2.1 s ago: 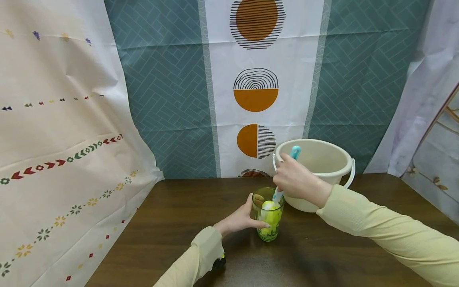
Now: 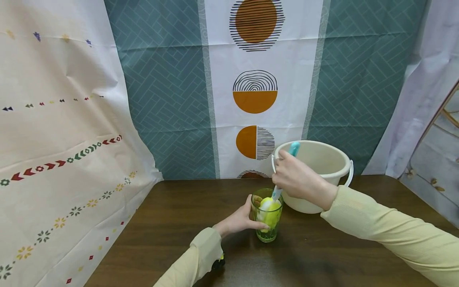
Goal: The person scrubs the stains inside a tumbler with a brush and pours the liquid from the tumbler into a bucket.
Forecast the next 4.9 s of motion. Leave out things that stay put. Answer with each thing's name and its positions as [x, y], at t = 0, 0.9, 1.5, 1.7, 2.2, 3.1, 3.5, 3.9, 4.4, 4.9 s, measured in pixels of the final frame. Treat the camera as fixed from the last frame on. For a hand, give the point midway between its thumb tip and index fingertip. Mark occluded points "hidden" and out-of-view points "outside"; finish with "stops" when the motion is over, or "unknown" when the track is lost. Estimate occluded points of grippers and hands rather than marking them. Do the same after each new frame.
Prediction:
yellow sponge brush with teal handle: [278, 190] [278, 186] [280, 185] [280, 184] [277, 183] [283, 178] [283, 179] [282, 176] [285, 175] [289, 175]
right hand: [280, 181] [278, 178] [281, 177] [281, 177] [278, 174] [285, 170] [285, 172] [286, 169] [288, 168] [293, 169]

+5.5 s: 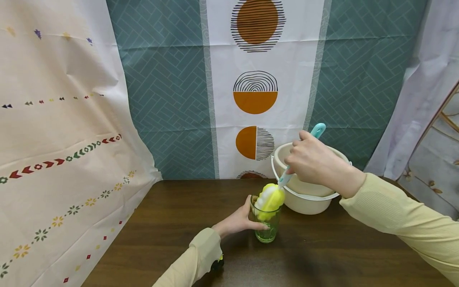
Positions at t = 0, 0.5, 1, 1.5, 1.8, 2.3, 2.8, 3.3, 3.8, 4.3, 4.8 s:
yellow sponge brush with teal handle: [287, 175] [286, 173] [292, 174] [299, 175] [303, 178] [309, 179] [317, 184] [324, 185] [342, 190] [357, 212] [352, 223]
right hand: [290, 170] [290, 167] [298, 170] [308, 171] [314, 172] [323, 177] [329, 184] [332, 186] [351, 192] [364, 214] [361, 225]

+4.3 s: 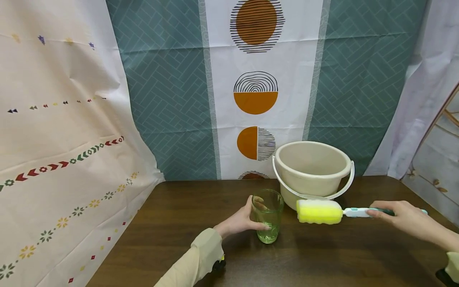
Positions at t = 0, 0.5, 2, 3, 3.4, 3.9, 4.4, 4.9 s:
yellow sponge brush with teal handle: [359, 212] [353, 223] [348, 231] stops
right hand: [366, 214] [363, 225] [354, 235] [349, 227] [355, 208] [360, 178] [348, 160] [343, 159]

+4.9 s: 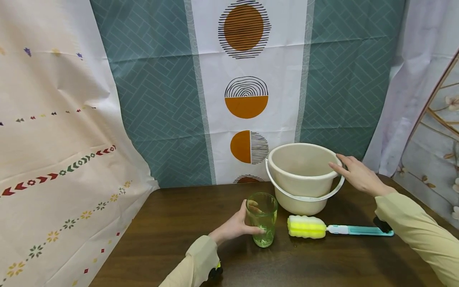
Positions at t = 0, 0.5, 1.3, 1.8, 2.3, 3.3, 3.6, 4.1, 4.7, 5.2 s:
green glass tumbler: [262, 220] [261, 212] [253, 177] [255, 159] [257, 152] [262, 143] [267, 140] [275, 140] [269, 141] [266, 144]
left hand: [258, 218] [257, 211] [252, 173] [254, 157] [259, 151] [269, 137] [275, 135] [283, 138] [277, 136] [266, 143]

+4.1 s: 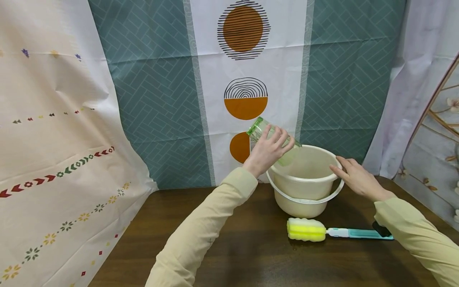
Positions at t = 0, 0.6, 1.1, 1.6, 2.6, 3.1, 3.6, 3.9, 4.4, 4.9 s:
green glass tumbler: [274, 141] [268, 143] [265, 146] [253, 155] [246, 197] [251, 210] [258, 215] [259, 218] stops
left hand: [283, 140] [277, 138] [265, 144] [250, 150] [243, 193] [249, 207] [256, 212] [257, 215] [257, 218] [253, 214]

